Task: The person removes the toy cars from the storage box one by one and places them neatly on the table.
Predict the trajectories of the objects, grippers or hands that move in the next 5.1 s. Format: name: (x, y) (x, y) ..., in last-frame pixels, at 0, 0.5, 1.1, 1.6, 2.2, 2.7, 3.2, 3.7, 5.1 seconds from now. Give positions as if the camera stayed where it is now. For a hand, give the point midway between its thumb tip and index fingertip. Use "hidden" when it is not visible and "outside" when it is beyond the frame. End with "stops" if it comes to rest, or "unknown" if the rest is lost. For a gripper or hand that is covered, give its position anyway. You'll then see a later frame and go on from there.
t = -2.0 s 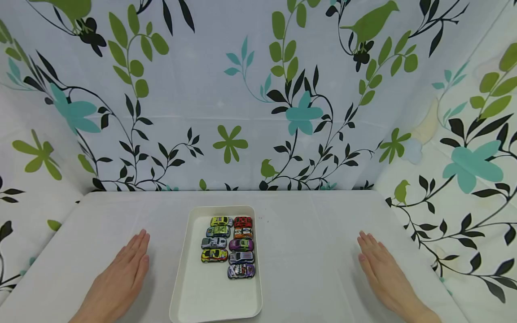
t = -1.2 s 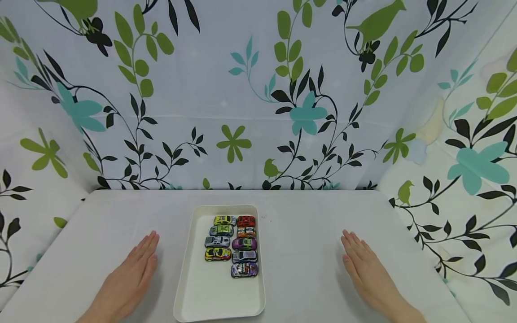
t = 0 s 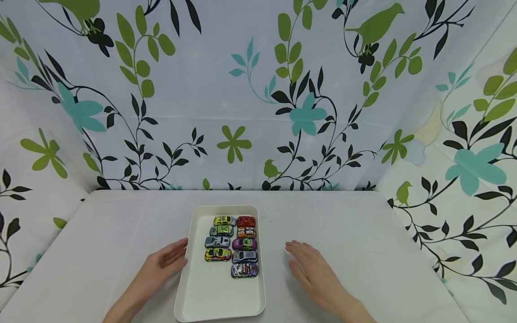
white and purple toy car: (245, 270) (245, 270) (245, 270) (244, 270) (244, 272) (245, 263) (263, 245) (276, 237) (283, 227)
right hand: (284, 254) (269, 255) (246, 263) (241, 270) (241, 271) (243, 264) (257, 246) (271, 236) (280, 227)

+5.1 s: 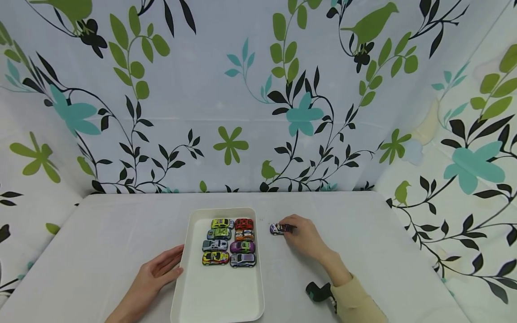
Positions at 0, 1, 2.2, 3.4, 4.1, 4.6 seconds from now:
right hand: (278, 229) (278, 220) (245, 246) (237, 261) (236, 262) (239, 253)

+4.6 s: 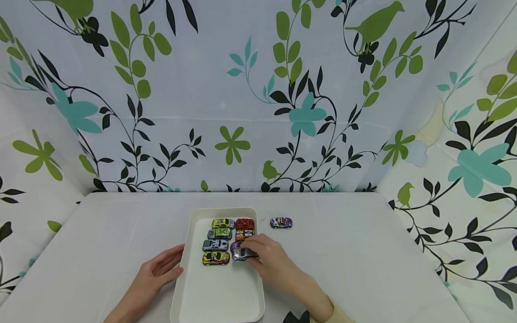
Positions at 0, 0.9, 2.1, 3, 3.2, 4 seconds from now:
silver-gray toy car: (245, 254) (274, 234) (284, 232) stops
right hand: (239, 253) (269, 234) (280, 231) (281, 231) (281, 230) (266, 234)

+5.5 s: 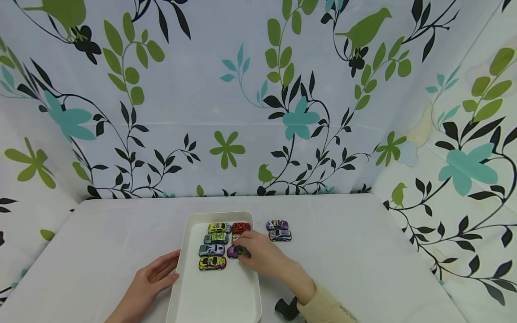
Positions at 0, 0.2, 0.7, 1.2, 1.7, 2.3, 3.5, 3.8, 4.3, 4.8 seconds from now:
purple and green toy car: (238, 251) (239, 252) (239, 253) (238, 254) (238, 252) (250, 246) (275, 247) (279, 247) stops
right hand: (232, 251) (232, 250) (232, 252) (231, 252) (231, 251) (243, 246) (269, 246) (274, 246) stops

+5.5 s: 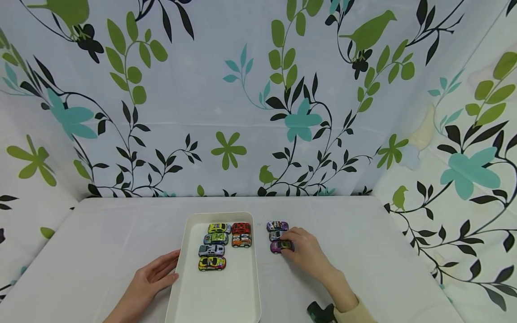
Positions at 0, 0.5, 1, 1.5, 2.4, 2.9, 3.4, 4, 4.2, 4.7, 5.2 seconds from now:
orange and white toy car: (242, 240) (242, 240) (242, 240) (242, 240) (238, 243) (239, 244) (238, 239) (257, 231) (265, 230) (283, 229) (298, 227)
right hand: (277, 245) (271, 243) (252, 236) (235, 237) (234, 240) (234, 242) (233, 238) (251, 229) (258, 229) (277, 227) (291, 226)

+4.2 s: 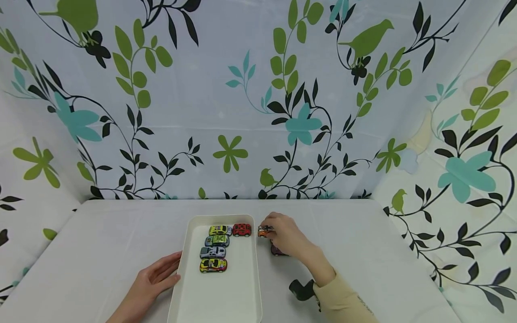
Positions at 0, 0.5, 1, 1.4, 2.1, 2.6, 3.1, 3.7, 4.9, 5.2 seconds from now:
orange and white toy car: (267, 231) (284, 231) (299, 229) stops
right hand: (259, 231) (277, 229) (291, 228) (294, 229) (293, 228) (293, 228) (294, 228) (289, 222) (251, 223) (243, 226)

